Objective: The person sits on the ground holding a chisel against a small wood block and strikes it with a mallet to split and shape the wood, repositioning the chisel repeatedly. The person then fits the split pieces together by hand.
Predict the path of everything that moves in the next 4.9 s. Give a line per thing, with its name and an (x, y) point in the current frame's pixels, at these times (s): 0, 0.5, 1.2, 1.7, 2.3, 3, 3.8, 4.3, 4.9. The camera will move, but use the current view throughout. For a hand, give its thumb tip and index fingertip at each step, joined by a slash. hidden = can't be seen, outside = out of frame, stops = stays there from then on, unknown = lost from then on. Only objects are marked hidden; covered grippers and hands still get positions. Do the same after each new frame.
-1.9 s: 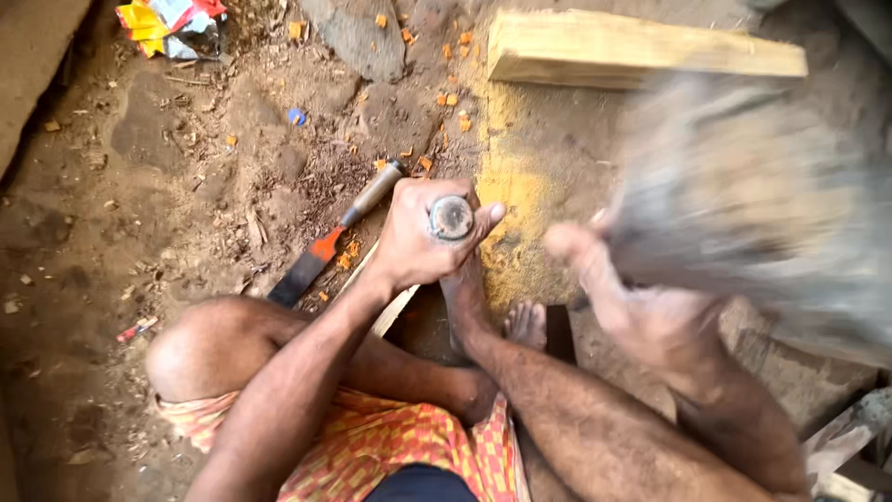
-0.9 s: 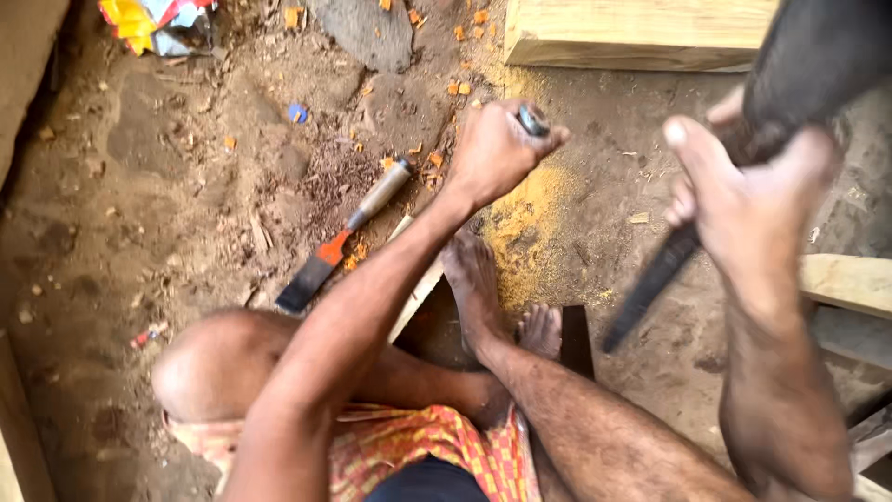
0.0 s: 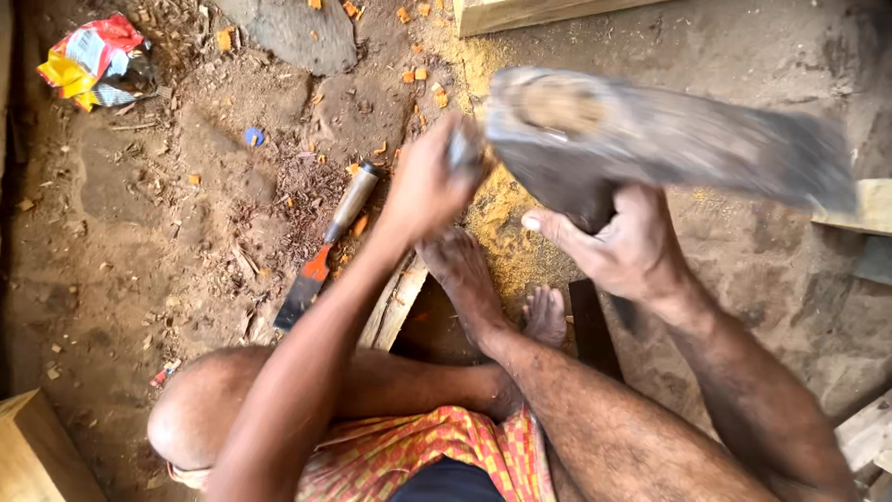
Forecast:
iron adze hammer with dark handle: (613, 153) (672, 230) (705, 325) (692, 313) (721, 309) (654, 133) (697, 115) (554, 165) (688, 253)
narrow chisel with dark handle: (461, 151) (434, 101) (289, 256) (311, 233) (381, 250) (450, 187) (451, 156) (396, 287) (287, 352)
left hand: (492, 158)/(478, 131) (463, 134)/(469, 130) (378, 190)/(359, 163) (405, 193)/(401, 176) (425, 264)/(406, 260) (495, 198)/(462, 200) (498, 169)/(465, 183) (467, 278)/(430, 276) (397, 304)/(364, 303)
right hand: (535, 231)/(555, 192) (556, 226)/(588, 209) (597, 282)/(626, 274) (682, 300)/(705, 283) (718, 297)/(745, 281) (622, 216)/(623, 185) (597, 202)/(623, 196) (518, 236)/(533, 206) (580, 231)/(616, 224)

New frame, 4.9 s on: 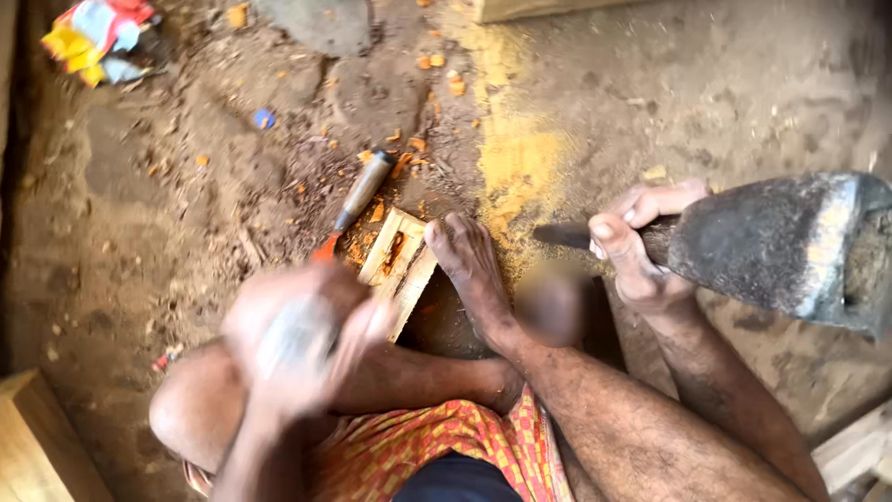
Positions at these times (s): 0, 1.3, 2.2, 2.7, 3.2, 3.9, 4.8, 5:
iron adze hammer with dark handle: (725, 244) (718, 283) (555, 242) (510, 238) (482, 232) (705, 233) (776, 255) (799, 297)
narrow chisel with dark handle: (300, 335) (403, 265) (387, 277) hidden hidden (339, 330) (321, 227) (382, 224)
left hand: (414, 289)/(380, 286) (452, 260)/(419, 271) (428, 261)/(426, 231) (444, 263)/(455, 230) (439, 244)/(440, 220) (330, 393)/(331, 397) (414, 249)/(357, 230) (441, 248)/(402, 230)
right hand: (606, 218)/(646, 211) (608, 251)/(632, 240) (513, 303)/(531, 274) (491, 294)/(496, 250) (487, 259)/(490, 222) (440, 220)/(449, 198) (439, 232)/(455, 200) (442, 239)/(468, 201)

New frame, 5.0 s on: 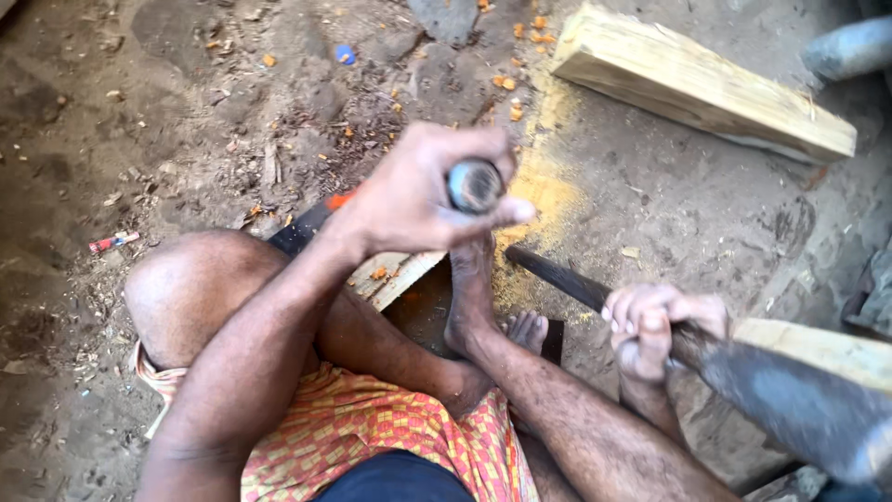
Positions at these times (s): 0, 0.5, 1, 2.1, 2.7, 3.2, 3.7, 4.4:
iron adze hammer with dark handle: (746, 376) (768, 366) (769, 365) (751, 373) (768, 365) (767, 371) (764, 359) (759, 366)
narrow chisel with dark handle: (474, 185) (456, 207) (468, 210) (484, 197) (479, 170) (474, 176) (483, 216) (494, 239)
left hand: (522, 225)/(486, 199) (526, 221)/(488, 215) (532, 228)/(496, 215) (553, 214)/(506, 202) (556, 185)/(517, 181) (542, 192)/(502, 180) (551, 239)/(523, 221) (539, 265)/(503, 248)
right hand: (465, 236)/(485, 216) (459, 239)/(482, 219) (457, 242)/(480, 226) (494, 237)/(515, 236) (679, 308)/(700, 303) (686, 312)/(703, 308) (676, 302)/(696, 292) (686, 350)/(702, 299)

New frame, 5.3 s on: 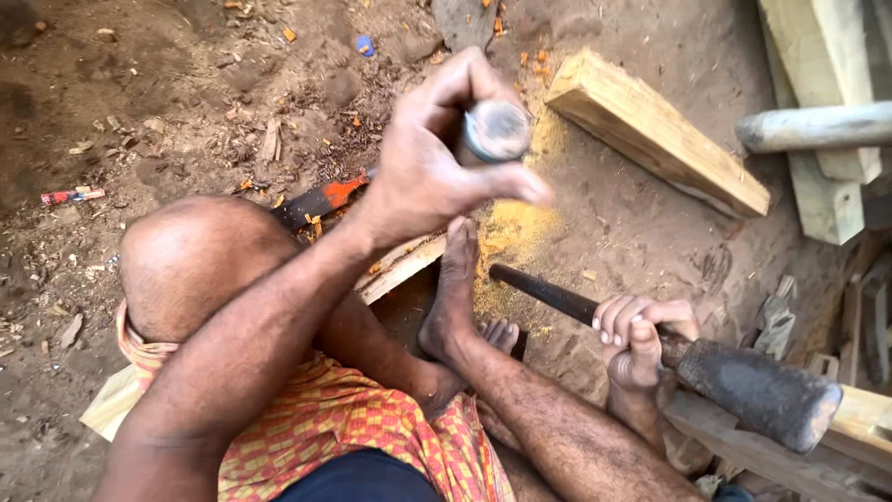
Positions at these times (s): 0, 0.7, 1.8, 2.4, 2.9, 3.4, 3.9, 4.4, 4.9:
iron adze hammer with dark handle: (711, 370) (715, 388) (697, 370) (695, 369) (694, 365) (763, 281) (785, 372) (706, 373) (738, 406)
narrow chisel with dark handle: (493, 134) (402, 196) (312, 153) stops
wide chisel with orange neck: (341, 191) (341, 191) (500, 155) (476, 140) (502, 160) (534, 190) (526, 158) (489, 259) (487, 254)
left hand: (532, 196)/(503, 125) (507, 204)/(502, 189) (551, 205)/(515, 183) (541, 169)/(490, 171) (556, 191)/(499, 189) (566, 219)/(534, 208) (602, 218)/(560, 188) (606, 319)/(636, 305) (604, 328)/(618, 295)
right hand: (641, 324)/(644, 324) (647, 340)/(651, 337) (621, 326)/(627, 324) (621, 326)/(630, 324) (623, 319)/(632, 318) (658, 257)/(698, 228) (778, 368)/(750, 340) (652, 330)/(664, 326) (668, 359)/(685, 354)

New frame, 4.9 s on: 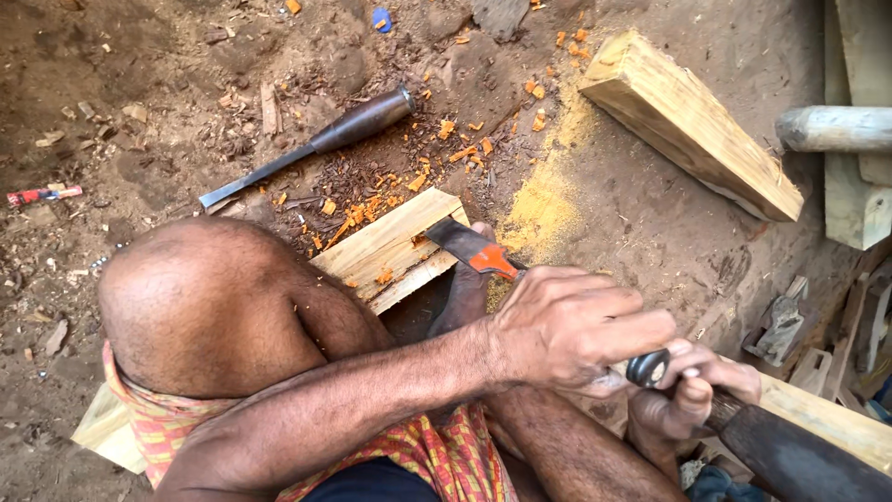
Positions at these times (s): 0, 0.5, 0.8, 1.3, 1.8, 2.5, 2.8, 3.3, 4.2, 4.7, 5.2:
iron adze hammer with dark handle: (767, 439) (766, 439) (770, 439) (753, 393) (699, 397) (738, 392) (734, 402) (742, 398) (760, 112) (823, 278) (815, 70)
wide chisel with orange neck: (513, 271) (512, 271) (509, 271) (508, 255) (492, 246) (448, 142) (456, 153) (456, 168) (559, 153) (469, 121) (504, 85)
left hand: (639, 362)/(660, 331) (645, 360)/(667, 324) (637, 355)/(662, 326) (633, 335)/(655, 295) (674, 291)/(658, 281) (501, 3)/(468, 62) (523, 27)/(496, 76) (570, 66)/(538, 78) (611, 178)/(566, 165) (620, 34)/(545, 64) (577, 114)/(531, 125)
right hand: (695, 383)/(711, 376) (710, 377)/(715, 376) (703, 378)/(714, 371) (746, 409)/(733, 404) (808, 433)/(776, 425) (678, 348)/(686, 338) (676, 354)/(693, 346) (681, 354)/(698, 344) (671, 218)/(716, 182) (813, 252)/(813, 221) (723, 156)/(750, 133)

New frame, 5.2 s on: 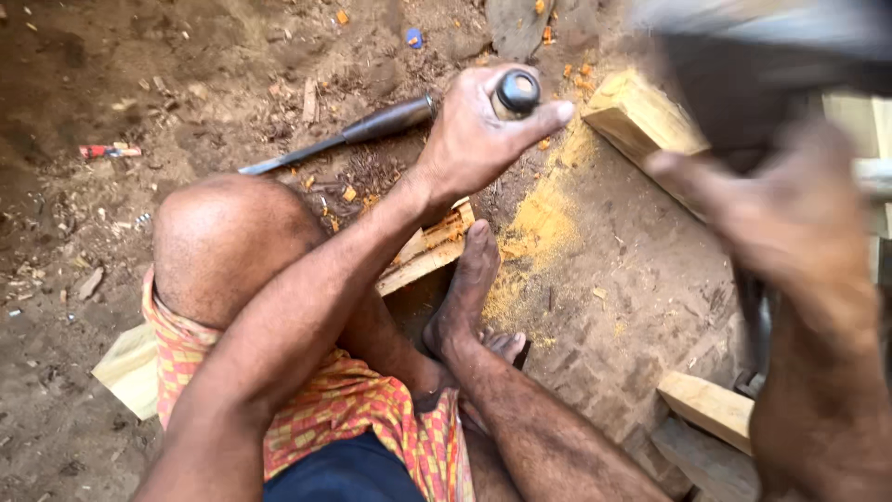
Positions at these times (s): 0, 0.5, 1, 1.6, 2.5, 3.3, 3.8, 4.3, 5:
iron adze hammer with dark handle: (760, 91) (758, 391) (679, 385) (689, 372) (776, 323) (698, 397) (686, 405) (755, 367) (680, 308)
wide chisel with orange neck: (511, 95) (559, 182) (538, 142) (547, 145) (579, 218) (603, 207) (567, 225) (568, 252) (569, 237)
left hand: (571, 121)/(533, 131) (626, 232)/(573, 218) (608, 175)/(549, 180) (605, 173)/(554, 181) (600, 243)/(567, 234) (640, 257)/(606, 229) (604, 263)/(555, 242) (597, 278)/(563, 259) (576, 268)/(583, 243)
right hand: (688, 157)/(713, 143) (732, 370)/(720, 340) (626, 343)/(635, 333) (629, 330)/(642, 323) (678, 304)/(684, 261) (650, 350)/(672, 353) (634, 352)/(658, 355) (629, 325)/(628, 316) (594, 325)/(615, 303)

